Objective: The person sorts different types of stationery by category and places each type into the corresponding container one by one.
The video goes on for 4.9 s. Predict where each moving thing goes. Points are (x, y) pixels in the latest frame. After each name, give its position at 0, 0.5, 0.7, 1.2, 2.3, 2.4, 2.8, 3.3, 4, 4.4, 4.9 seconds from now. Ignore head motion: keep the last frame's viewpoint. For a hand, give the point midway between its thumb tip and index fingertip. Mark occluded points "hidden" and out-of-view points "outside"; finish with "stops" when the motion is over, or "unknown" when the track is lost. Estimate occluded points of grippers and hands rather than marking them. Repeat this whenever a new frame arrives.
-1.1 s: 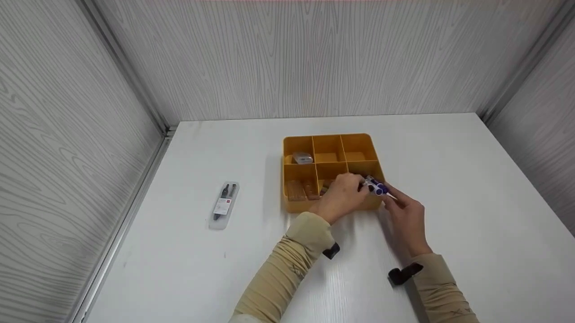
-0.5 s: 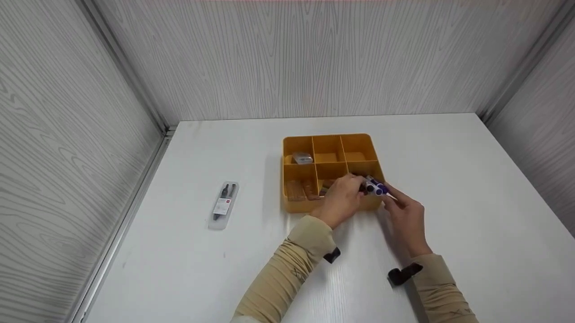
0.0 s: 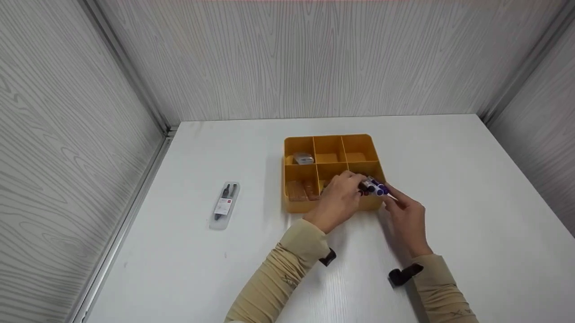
clear plastic compass case: (225, 205) (225, 205) (225, 205) (225, 205) (226, 202) (226, 203) (226, 204) (226, 204) (237, 193) (249, 179) (270, 164)
left hand: (358, 181) (343, 178) (332, 176) (294, 172) (228, 192) (226, 194) (223, 202) (223, 205) (232, 194) (244, 182) (264, 167)

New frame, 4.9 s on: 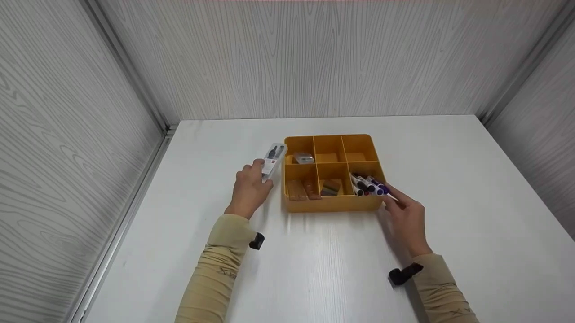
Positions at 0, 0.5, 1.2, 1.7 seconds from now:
clear plastic compass case: (270, 163) (289, 157) (299, 155) hidden
left hand: (264, 166) (282, 157) (294, 152) unknown

